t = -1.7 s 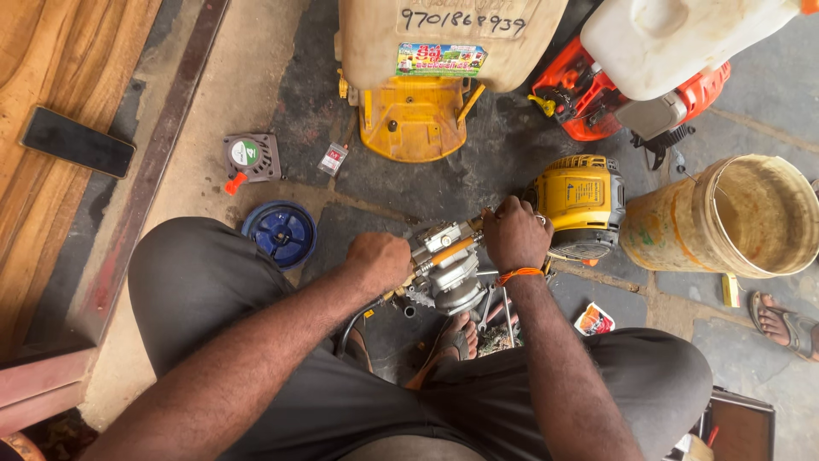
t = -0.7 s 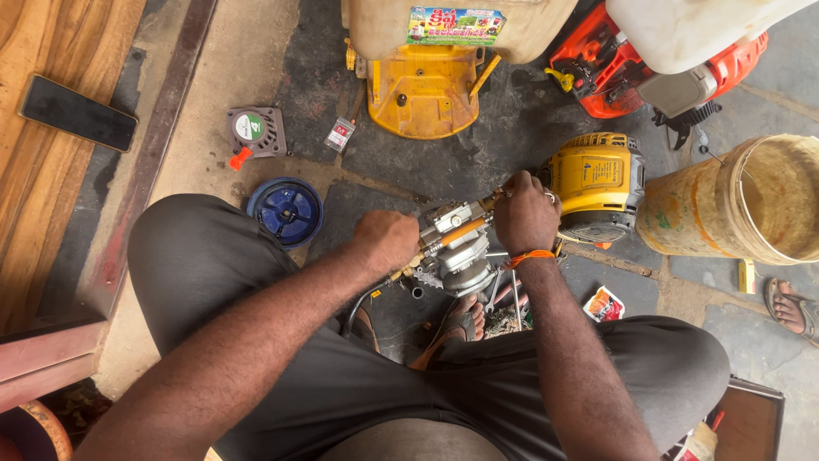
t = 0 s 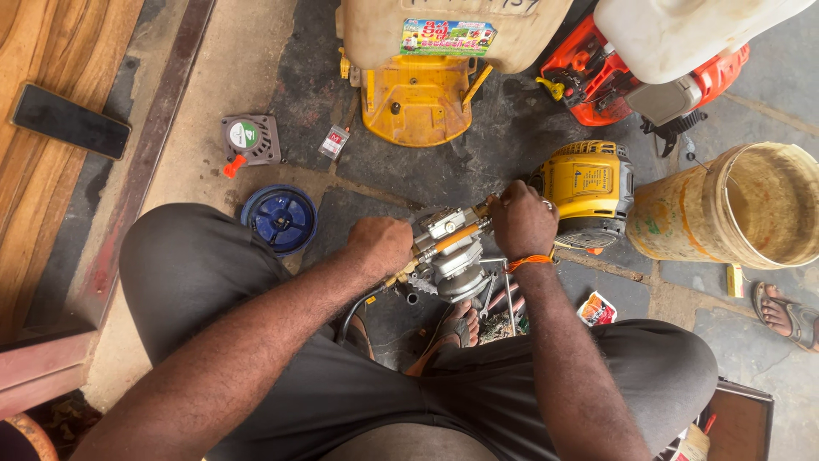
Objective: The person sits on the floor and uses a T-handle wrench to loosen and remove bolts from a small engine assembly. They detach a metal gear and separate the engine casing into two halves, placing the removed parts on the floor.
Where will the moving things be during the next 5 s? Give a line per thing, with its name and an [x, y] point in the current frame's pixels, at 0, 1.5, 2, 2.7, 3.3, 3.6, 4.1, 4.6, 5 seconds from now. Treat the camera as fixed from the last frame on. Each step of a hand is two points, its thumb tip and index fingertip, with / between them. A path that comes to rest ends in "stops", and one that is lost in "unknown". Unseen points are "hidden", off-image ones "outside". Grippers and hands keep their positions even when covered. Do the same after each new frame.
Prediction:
right hand: [492, 201]/[506, 203] [491, 204]/[506, 198] [493, 205]/[503, 198] [449, 275]/[451, 268] [412, 282]/[423, 273] [424, 283]/[428, 269] [484, 244]/[469, 242] [461, 248]/[455, 249] [456, 250]/[452, 251]

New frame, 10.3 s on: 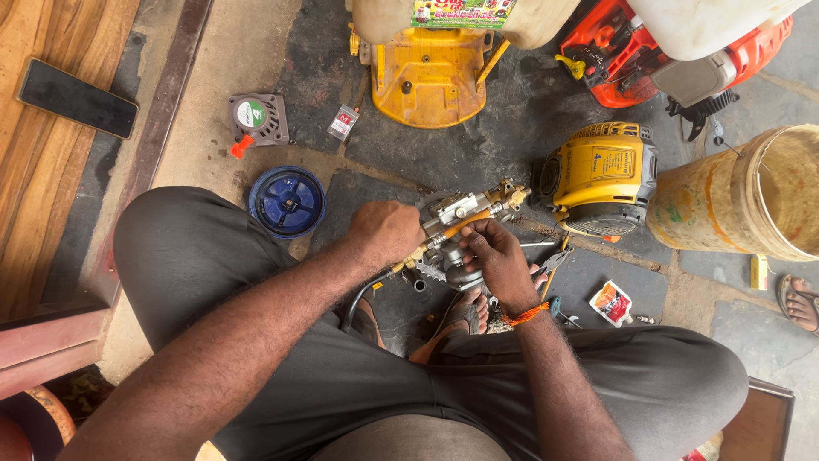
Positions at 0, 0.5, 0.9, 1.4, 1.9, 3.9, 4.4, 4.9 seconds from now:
orange pipe with brass fittings and black hose: [442, 237] [441, 236] [442, 237] [442, 237] [440, 225] [440, 225] [440, 225] [456, 227]
left hand: [418, 233]/[399, 236] [420, 238]/[399, 240] [420, 240]/[397, 242] [420, 243]/[398, 240] [428, 196]/[427, 198] [272, 256]/[266, 239] [184, 197]/[188, 209] [455, 219]/[430, 216]
right hand: [468, 232]/[462, 235] [468, 231]/[462, 234] [468, 231]/[461, 234] [469, 232]/[462, 233] [507, 225]/[501, 213] unknown

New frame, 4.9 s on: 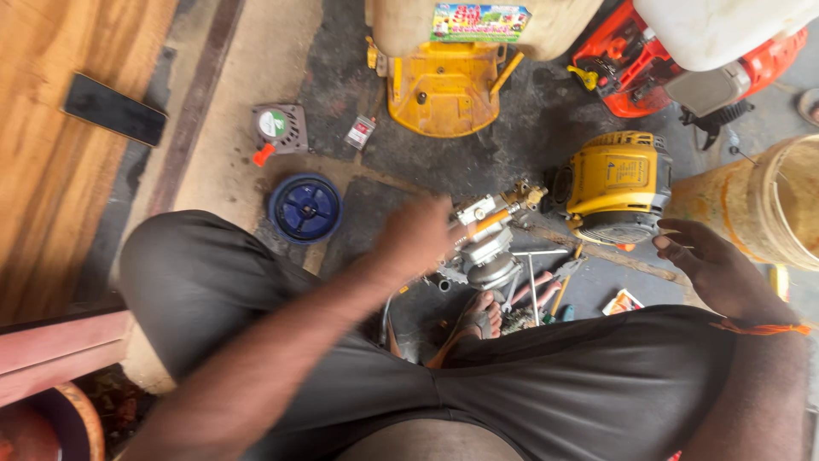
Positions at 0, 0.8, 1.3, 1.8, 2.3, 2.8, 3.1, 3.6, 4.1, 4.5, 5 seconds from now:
orange pipe with brass fittings and black hose: [471, 232] [462, 238] [405, 138] [381, 197] [370, 196] [363, 203] stops
left hand: [469, 224]/[445, 222] [456, 251]/[447, 243] [412, 157]/[398, 162] [383, 204]/[376, 201] [371, 202]/[363, 200] [461, 190]/[445, 168] [440, 260]/[428, 234] [431, 272]/[429, 238] [433, 268]/[432, 238] [432, 271]/[430, 239] [440, 264]/[441, 233]
right hand: [661, 245]/[662, 227] [661, 254]/[661, 237] [663, 259]/[663, 243] [662, 268]/[664, 252] [658, 263]/[660, 249] [586, 242]/[597, 218] [507, 207]/[531, 191] [512, 204]/[530, 195] [512, 196]/[534, 200] [511, 198]/[534, 214] [515, 198]/[534, 213]

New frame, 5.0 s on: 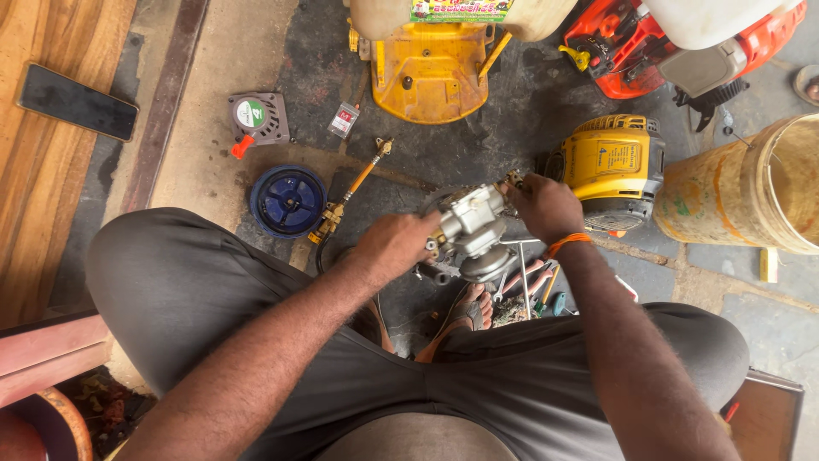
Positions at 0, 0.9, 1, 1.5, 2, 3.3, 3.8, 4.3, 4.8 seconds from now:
left hand: [430, 256]/[430, 224] [417, 245]/[420, 227] [420, 233]/[423, 223] [415, 226]/[424, 226] [420, 229]/[421, 228] [413, 148]/[417, 163] [194, 105]/[188, 76] [315, 233]/[313, 223] [302, 163]/[297, 151]
right hand: [505, 187]/[525, 202] [462, 233]/[461, 224] [428, 260]/[439, 234] [431, 262]/[427, 230] [425, 262]/[433, 244] [480, 186]/[482, 157] [604, 158]/[603, 139] [691, 249]/[696, 232] [707, 287]/[690, 299]

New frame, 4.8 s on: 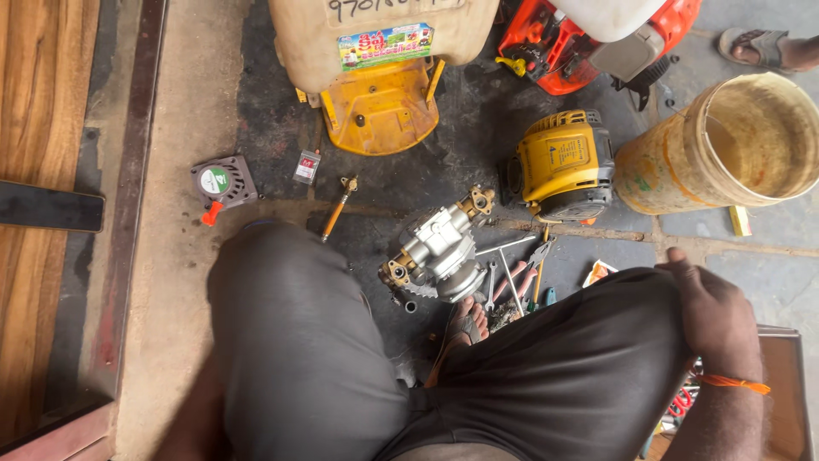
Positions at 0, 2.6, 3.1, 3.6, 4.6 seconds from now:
silver pump assembly with brass ends: [443, 247] [443, 247] [443, 247] [443, 247] [426, 244]
left hand: [275, 216]/[269, 206] outside unknown

